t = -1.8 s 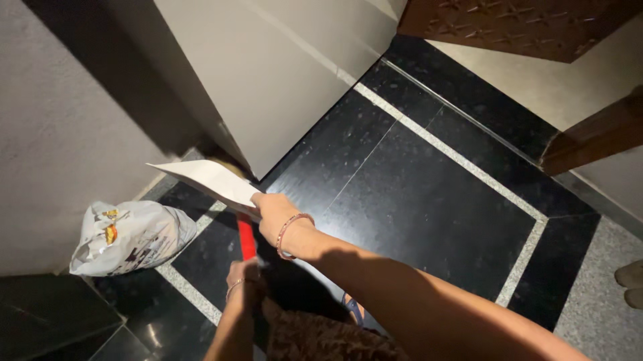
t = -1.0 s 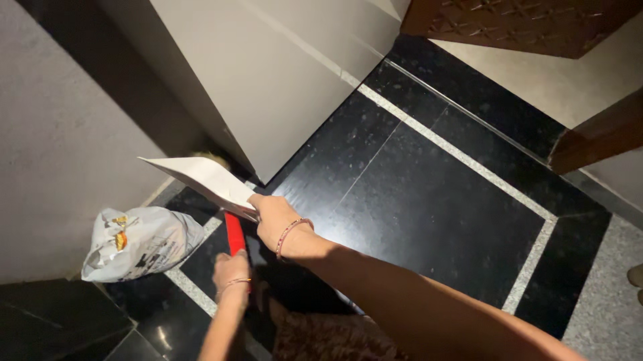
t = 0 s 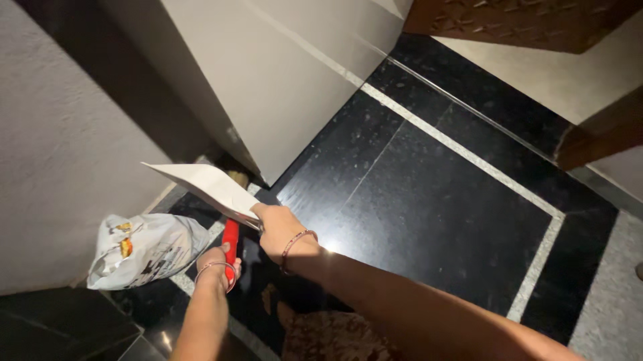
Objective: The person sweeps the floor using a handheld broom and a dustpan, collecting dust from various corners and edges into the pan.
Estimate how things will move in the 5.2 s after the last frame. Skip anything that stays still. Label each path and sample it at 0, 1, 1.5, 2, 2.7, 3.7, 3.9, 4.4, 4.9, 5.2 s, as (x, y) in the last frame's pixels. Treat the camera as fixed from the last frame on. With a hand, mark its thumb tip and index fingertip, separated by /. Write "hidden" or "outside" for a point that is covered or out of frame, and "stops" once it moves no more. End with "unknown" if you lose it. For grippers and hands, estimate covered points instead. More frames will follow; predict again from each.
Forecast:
white plastic dustpan: (208, 190) (180, 157) (168, 154) (184, 173) (198, 229) (185, 184) (180, 178) (216, 214) (202, 242) (179, 249)
red-handled grass broom: (232, 227) (190, 204) (229, 212) (271, 207) (257, 214) (256, 212) (258, 213) (283, 258) (310, 226) (291, 281)
left hand: (230, 243)/(232, 254) (147, 220)/(143, 221) (224, 220)/(221, 224) (279, 241)/(276, 243) (278, 252)/(272, 249) (269, 223)/(265, 225) (269, 216)/(266, 221) (312, 256)/(315, 266) (330, 261)/(326, 272) (318, 291)/(320, 303)
right hand: (267, 227)/(251, 211) (234, 193)/(221, 186) (223, 189)/(211, 180) (231, 218)/(223, 203) (257, 254)/(246, 245) (250, 185)/(239, 181) (243, 177)/(231, 174) (257, 191)/(249, 194) (245, 205)/(232, 212) (231, 217)/(217, 220)

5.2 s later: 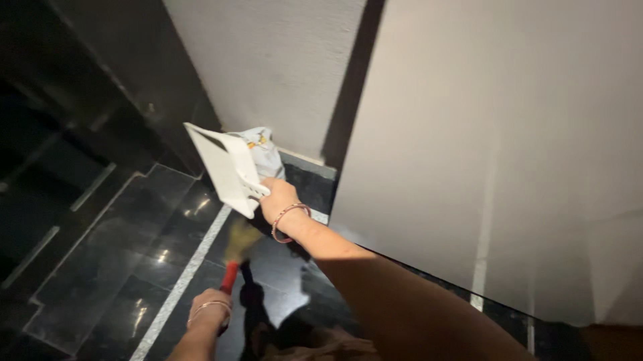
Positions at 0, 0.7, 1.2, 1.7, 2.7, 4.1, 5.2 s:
white plastic dustpan: (227, 168) (216, 224) (152, 319) outside outside outside outside
red-handled grass broom: (232, 269) (241, 297) outside outside outside outside outside
left hand: (226, 296)/(217, 302) (249, 337)/(244, 348) outside outside outside outside outside
right hand: (261, 196)/(257, 187) (260, 244)/(253, 237) (219, 310)/(209, 304) outside outside outside outside

